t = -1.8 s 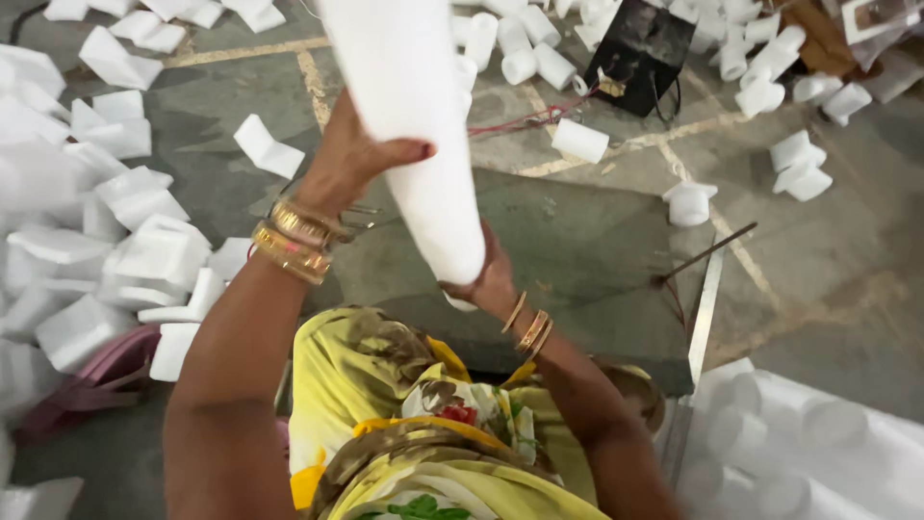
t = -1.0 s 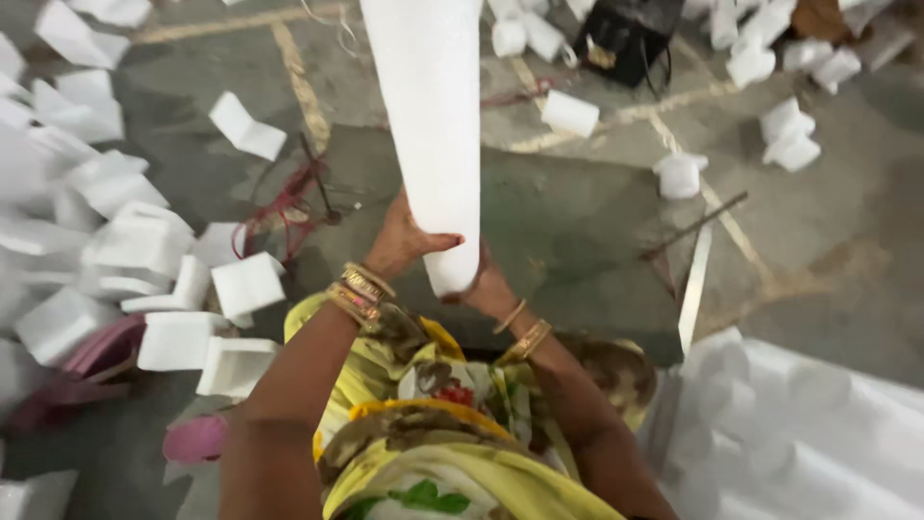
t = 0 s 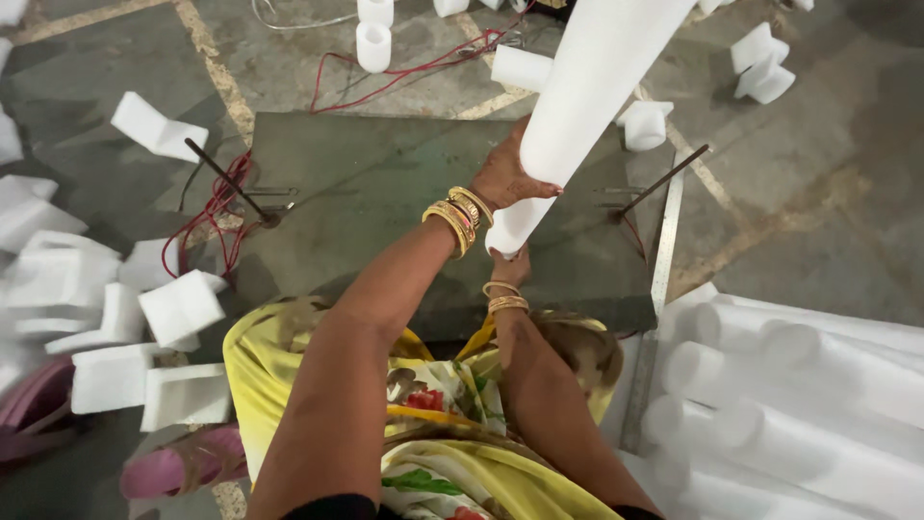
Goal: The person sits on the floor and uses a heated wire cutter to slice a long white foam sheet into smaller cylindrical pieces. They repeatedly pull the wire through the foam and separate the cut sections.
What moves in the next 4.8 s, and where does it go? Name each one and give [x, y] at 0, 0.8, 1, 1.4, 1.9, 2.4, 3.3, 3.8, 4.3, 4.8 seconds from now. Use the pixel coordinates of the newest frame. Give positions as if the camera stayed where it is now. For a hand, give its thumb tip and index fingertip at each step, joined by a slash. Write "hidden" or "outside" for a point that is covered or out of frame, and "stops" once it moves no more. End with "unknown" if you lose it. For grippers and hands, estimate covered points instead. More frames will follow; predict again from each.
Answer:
long white foam tube: [592, 79] [559, 74] [548, 67] [521, 56] [467, 48] [425, 40] outside [245, 77] [119, 93] [271, 103]
left hand: [561, 194]/[539, 105] [550, 169]/[520, 87] [540, 163]/[508, 81] [516, 149]/[480, 68] [473, 136]/[427, 55] [445, 128]/[395, 46] [389, 31]/outside [213, 111]/[193, 24] [264, 207]/[237, 159] [353, 253]/[331, 177]
right hand: [487, 243]/[518, 225] [480, 233]/[504, 227] [475, 230]/[500, 228] [459, 222]/[481, 216] [434, 221]/[451, 204] [418, 231]/[438, 204] [395, 261]/[398, 228] [370, 274]/[390, 182] [451, 235]/[403, 210] [413, 301]/[386, 227]

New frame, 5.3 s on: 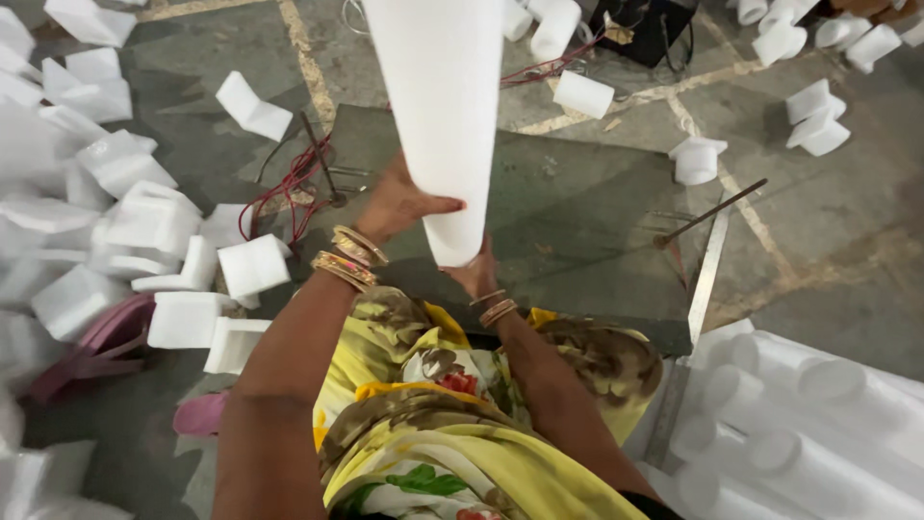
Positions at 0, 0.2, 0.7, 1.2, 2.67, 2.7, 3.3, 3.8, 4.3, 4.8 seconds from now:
long white foam tube: [443, 101] [461, 102] [438, 80] [443, 70] [531, 60] [532, 60] [561, 68] [574, 67] stops
left hand: [460, 207]/[447, 152] [470, 221]/[461, 167] [449, 190]/[415, 140] [455, 155]/[421, 116] [532, 133]/[500, 90] [535, 132]/[503, 89] [561, 134]/[528, 91] [572, 133]/[539, 87] stops
right hand: [440, 265]/[472, 229] [447, 266]/[479, 234] [412, 254]/[445, 224] [408, 235]/[447, 208] [473, 224]/[506, 210] [475, 224]/[508, 210] [495, 224]/[526, 215] [503, 217]/[533, 215] stops

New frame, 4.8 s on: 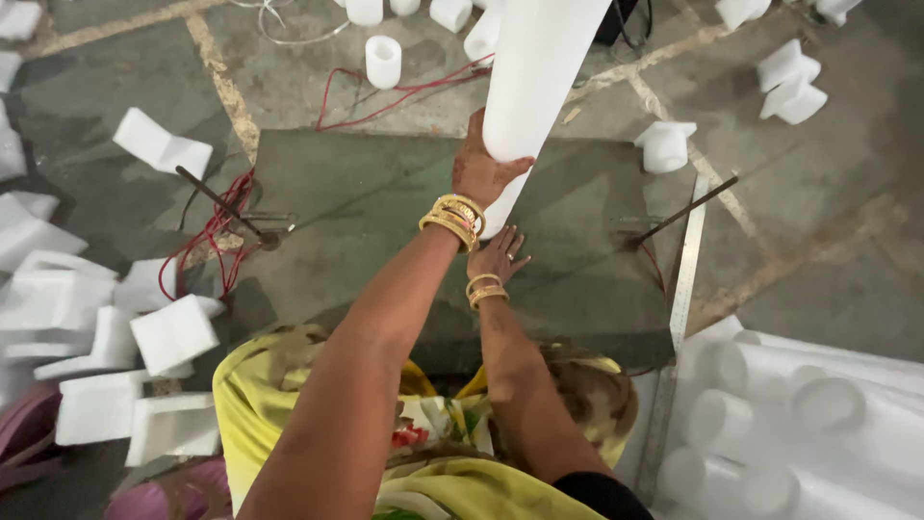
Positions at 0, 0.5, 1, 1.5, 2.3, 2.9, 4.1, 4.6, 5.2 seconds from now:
long white foam tube: [533, 75] [525, 81] [507, 88] [414, 61] [149, 152] [97, 214] [354, 158] [374, 147] [635, 112]
left hand: [532, 161]/[492, 107] [526, 161]/[486, 109] [513, 155]/[470, 105] unknown
right hand: [476, 244]/[509, 227] [459, 257]/[490, 239] [464, 266]/[487, 241] [435, 244]/[484, 184] [427, 296]/[397, 238] [448, 352]/[447, 343] [387, 319]/[417, 260] [433, 275]/[430, 260] [508, 259]/[536, 255]

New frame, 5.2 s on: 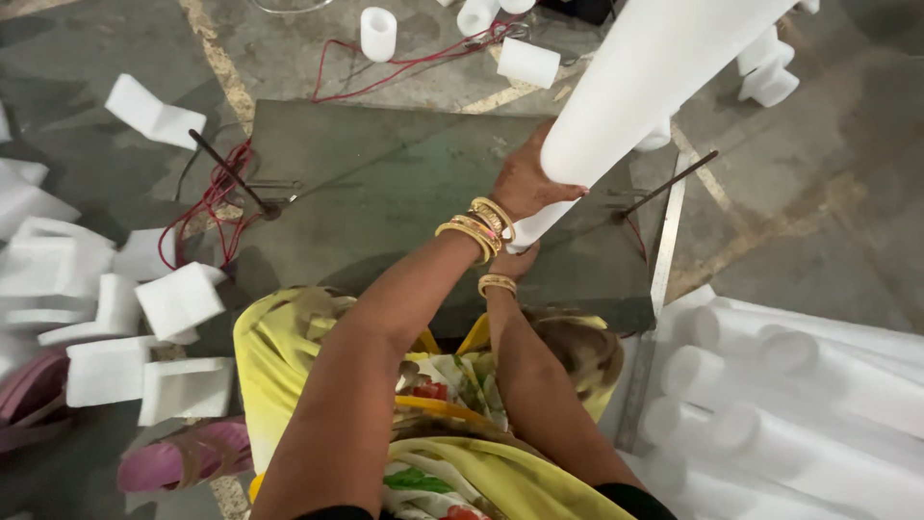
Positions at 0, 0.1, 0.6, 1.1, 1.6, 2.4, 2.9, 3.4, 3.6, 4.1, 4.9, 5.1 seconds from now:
long white foam tube: [628, 79] [630, 76] [608, 82] [573, 78] [523, 56] [465, 41] [429, 34] [342, 5] [232, 41] [183, 135] [292, 100] [345, 94]
left hand: [583, 194]/[562, 121] [585, 188]/[566, 113] [573, 179]/[552, 105] [548, 162]/[521, 87] [509, 143]/[475, 72] [459, 129]/[415, 57] [440, 125]/[394, 57] outside [214, 61]/outside [175, 180]/[143, 131] [359, 222]/[297, 171] [386, 240]/[324, 188]
right hand: [503, 228]/[529, 224] [502, 228]/[528, 223] [494, 227]/[520, 220] [472, 224]/[507, 207] [446, 227]/[476, 204] [411, 226]/[440, 204] [402, 234]/[419, 210] [402, 192]/[456, 123] [359, 238]/[395, 142] [364, 302]/[357, 215] [359, 285]/[380, 211] [351, 280]/[380, 220]

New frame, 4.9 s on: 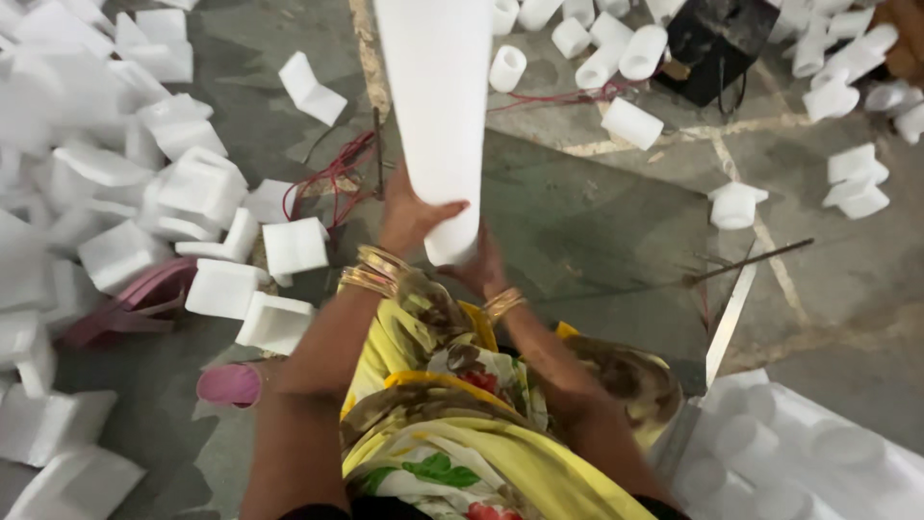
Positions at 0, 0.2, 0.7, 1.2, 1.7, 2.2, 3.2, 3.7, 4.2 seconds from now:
long white foam tube: [437, 101] [476, 107] [480, 102] [535, 74] [543, 79] [594, 82] [665, 105] [671, 108] [678, 106]
left hand: [463, 205]/[425, 154] [480, 226]/[440, 174] [483, 213]/[448, 168] [502, 189]/[472, 147] [520, 181]/[492, 136] [565, 178]/[542, 134] [627, 187]/[603, 146] [634, 190]/[611, 147] [637, 190]/[612, 147]
right hand: [437, 266]/[471, 208] [429, 262]/[465, 219] [438, 257]/[477, 238] [430, 249]/[471, 229] [449, 243]/[486, 227] [490, 240]/[521, 229] [530, 248]/[569, 238] [538, 246]/[577, 236] [537, 244]/[576, 238]

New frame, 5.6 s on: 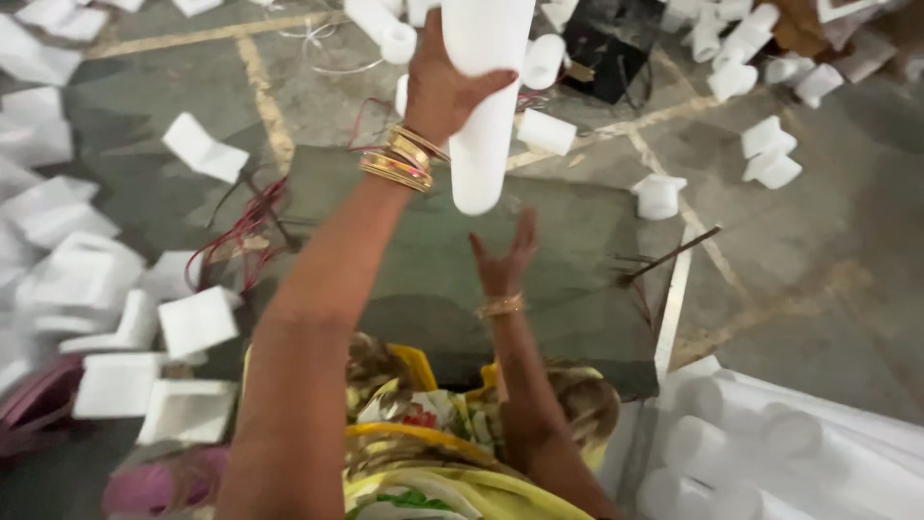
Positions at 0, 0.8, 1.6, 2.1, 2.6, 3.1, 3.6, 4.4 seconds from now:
long white foam tube: [484, 72] [314, 104] [385, 145] [430, 145] [603, 147] [629, 153] [612, 146] [572, 127]
left hand: [510, 81]/[458, 15] [344, 149]/[319, 84] [408, 247]/[356, 195] [414, 268]/[383, 212] [523, 267]/[509, 206] [565, 251]/[559, 192] [559, 237]/[546, 178] [532, 221]/[513, 160]
right hand: [466, 240]/[518, 211] [506, 159]/[498, 111] [384, 295]/[419, 256] [374, 297]/[399, 263] [467, 284]/[513, 273] [502, 276]/[536, 274] [495, 273]/[536, 272] [474, 267]/[510, 263]

